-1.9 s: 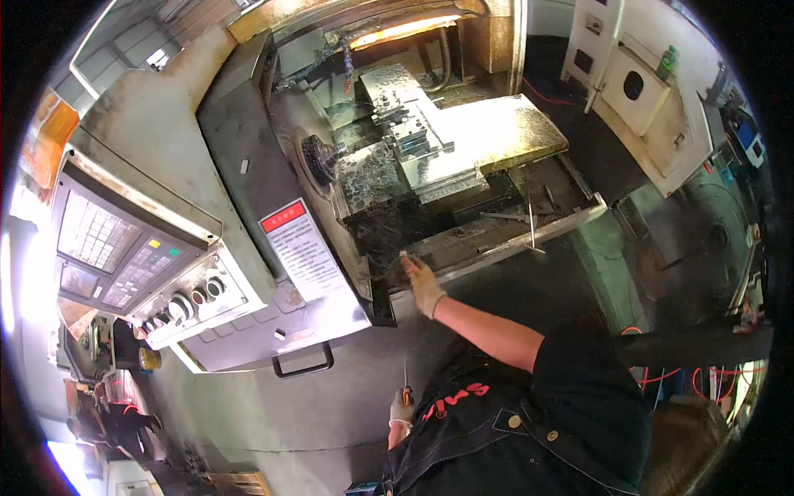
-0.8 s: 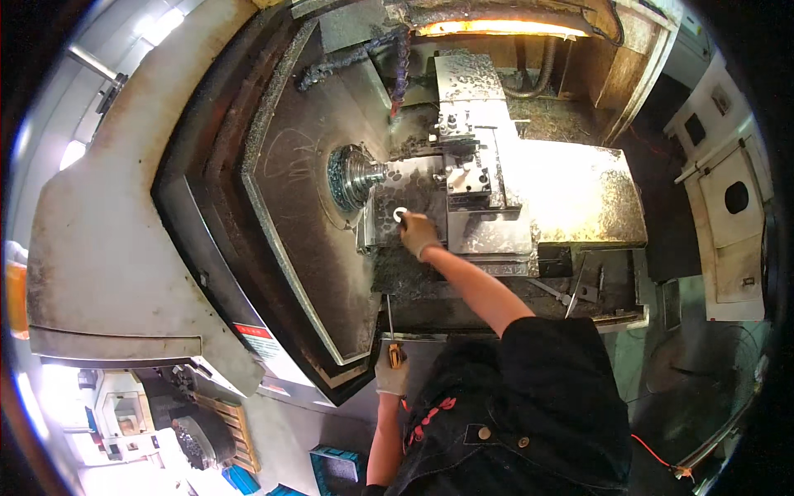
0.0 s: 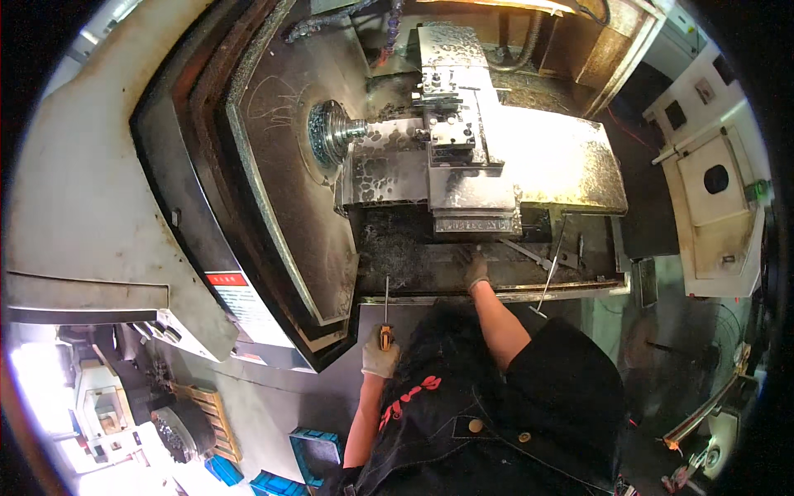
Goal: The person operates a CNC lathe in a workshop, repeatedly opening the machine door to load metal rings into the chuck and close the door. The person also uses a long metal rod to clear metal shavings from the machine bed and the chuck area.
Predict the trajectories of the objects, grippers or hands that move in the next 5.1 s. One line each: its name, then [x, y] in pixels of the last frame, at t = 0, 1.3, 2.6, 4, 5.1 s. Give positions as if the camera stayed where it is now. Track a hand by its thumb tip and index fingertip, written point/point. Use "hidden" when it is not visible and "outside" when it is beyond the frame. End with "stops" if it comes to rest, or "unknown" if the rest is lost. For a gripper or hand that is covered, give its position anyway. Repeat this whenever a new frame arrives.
orange-handled screwdriver: [386, 319] [406, 317] [448, 337] [476, 325] [424, 385]
long hooked metal rod: [552, 267] [552, 267] [595, 270] [592, 301] [463, 361]
left hand: [393, 343]/[388, 327] [412, 344]/[419, 330] [448, 360]/[455, 342] [464, 346]/[470, 332] [416, 401]/[422, 389]
right hand: [475, 247]/[467, 242] [457, 322]/[434, 324] [593, 294]/[592, 299] [611, 339]/[607, 346] [512, 433]/[511, 434]

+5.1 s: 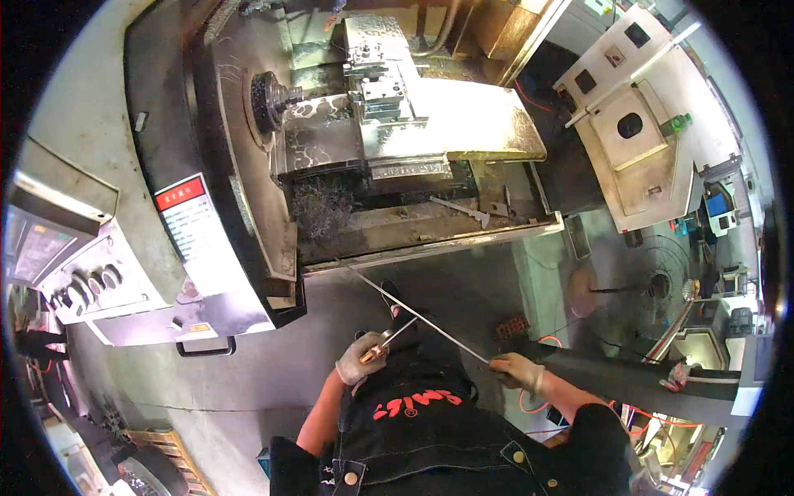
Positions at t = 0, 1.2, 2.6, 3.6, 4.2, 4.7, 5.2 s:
orange-handled screwdriver: [386, 342] [430, 239] [436, 253] [489, 267] [385, 304] [354, 335] [327, 370]
long hooked metal rod: [416, 314] [414, 217] [399, 230] [458, 249] [420, 232] [416, 238] [334, 105]
left hand: [384, 362]/[385, 347] [426, 258]/[425, 245] [429, 279]/[430, 265] [475, 284]/[478, 273] [383, 325]/[382, 308] [355, 358]/[350, 341] [337, 384]/[328, 375]
right hand: [493, 364]/[491, 369] [435, 254]/[434, 253] [435, 275]/[440, 280] [519, 278]/[516, 272] [555, 259]/[556, 256] [484, 320]/[480, 320] [401, 161]/[401, 157]

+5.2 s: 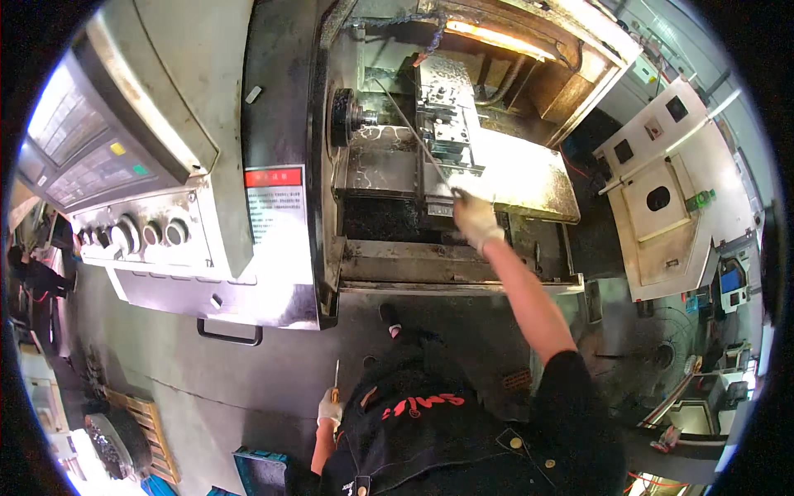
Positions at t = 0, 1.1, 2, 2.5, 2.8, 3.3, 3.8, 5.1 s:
orange-handled screwdriver: [336, 384] [334, 395] [337, 386] [350, 387] [342, 379] [346, 377] [345, 376] [357, 389]
long hooked metal rod: [418, 139] [407, 81] [406, 83] [421, 93] [415, 86] [434, 103] [423, 117] [405, 74]
left hand: [344, 400]/[336, 390] [347, 402]/[339, 390] [351, 398]/[339, 386] [359, 395]/[350, 385] [356, 393]/[346, 381] [357, 390]/[347, 378] [356, 389]/[348, 376] [368, 401]/[359, 394]
right hand: [459, 203]/[458, 199] [434, 99]/[435, 100] [453, 108]/[454, 107] [449, 89]/[455, 88] [469, 77]/[473, 83] [480, 100]/[486, 103] [492, 127]/[479, 127] [438, 99]/[441, 98]

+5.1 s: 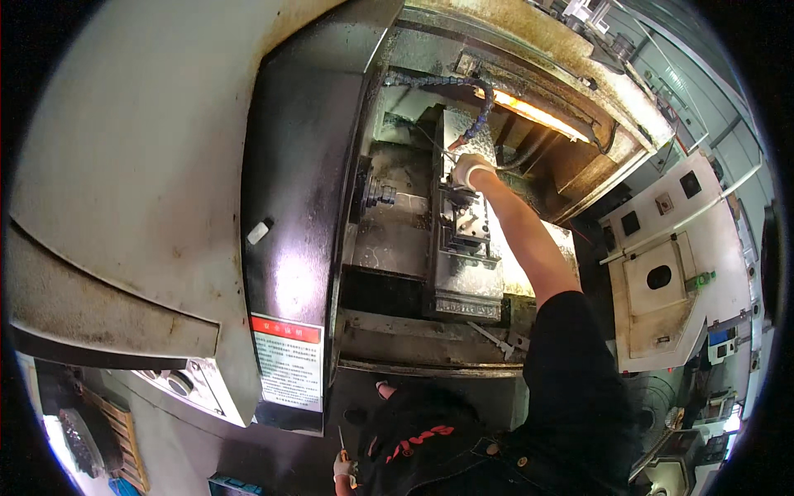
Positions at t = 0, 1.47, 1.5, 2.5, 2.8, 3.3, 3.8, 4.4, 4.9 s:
orange-handled screwdriver: [342, 448] [341, 450] [341, 449] [335, 433] [339, 430] [339, 436] [344, 438] [325, 433] [332, 440]
long hooked metal rod: [432, 140] [426, 140] [427, 139] [447, 179] [457, 201] [442, 175] [456, 193] [491, 230] [491, 268]
left hand: [352, 460]/[344, 451] [351, 460]/[343, 451] [350, 459]/[343, 450] [345, 446]/[337, 434] [350, 443]/[343, 431] [349, 451]/[341, 438] [348, 449]/[340, 433] [336, 443]/[329, 430] [339, 448]/[333, 435]
right hand: [462, 175]/[465, 173] [452, 173]/[454, 154] [454, 174]/[455, 155] [499, 186]/[506, 190] [519, 209]/[522, 212] [496, 205]/[495, 204] [513, 191]/[512, 196] [579, 262]/[575, 256] [535, 350]/[533, 340]

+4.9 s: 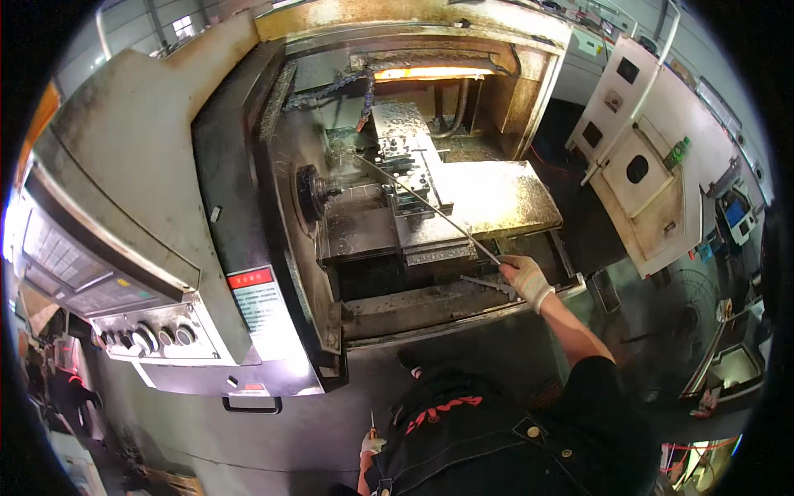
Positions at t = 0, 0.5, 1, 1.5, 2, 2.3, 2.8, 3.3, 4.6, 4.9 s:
long hooked metal rod: [433, 208] [428, 189] [415, 172] [430, 213] [498, 259] [489, 314] [457, 321] [434, 324] [444, 329] [460, 336]
left hand: [382, 436]/[374, 426] [374, 431]/[365, 422] [380, 433]/[374, 423] [381, 433]/[375, 420] [383, 433]/[379, 420] [382, 441]/[376, 427] [389, 441]/[383, 429] [383, 456]/[374, 444] [389, 444]/[384, 435] [396, 444]/[391, 434]
right hand: [505, 265]/[503, 259] [508, 217]/[504, 213] [498, 170]/[493, 166] [512, 229]/[500, 213] [602, 296]/[591, 274] [610, 351]/[598, 332] [560, 373]/[557, 360] [441, 349]/[437, 345] [513, 363]/[507, 352] [550, 384]/[543, 372]

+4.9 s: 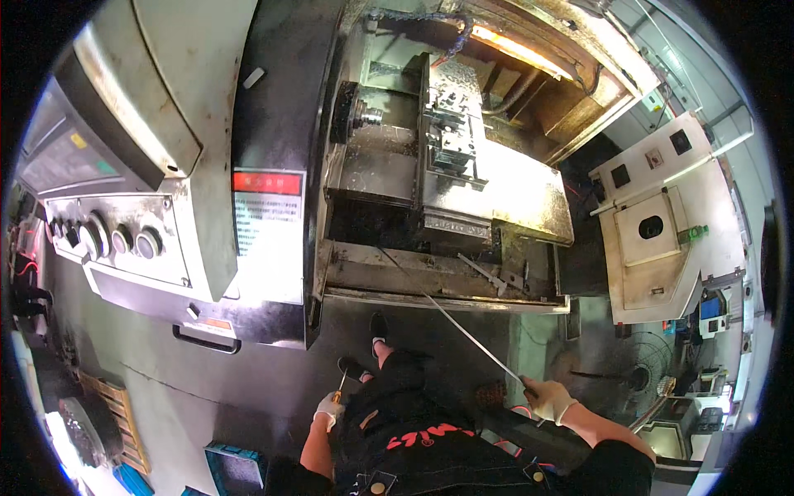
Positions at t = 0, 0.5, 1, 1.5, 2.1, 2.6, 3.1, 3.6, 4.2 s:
orange-handled screwdriver: [339, 392] [328, 394] [323, 405] [329, 406] [330, 405] [321, 397] [357, 405] [363, 399] [364, 396]
long hooked metal rod: [449, 317] [456, 314] [411, 295] [465, 317] [494, 304] [487, 305] [460, 293] [444, 300] [468, 317]
left hand: [344, 407]/[340, 395] [337, 409]/[330, 395] [331, 417]/[323, 405] [336, 417]/[331, 406] [336, 417]/[329, 404] [331, 411]/[324, 397] [367, 416]/[359, 402] [369, 413]/[365, 398] [369, 409]/[366, 394]
right hand: [525, 394]/[520, 379] [475, 366]/[472, 356] [414, 309]/[412, 303] [517, 363]/[513, 348] [559, 366]/[554, 351] [522, 336]/[520, 322] [523, 347]/[521, 336] [499, 357]/[495, 347] [523, 391]/[522, 382]

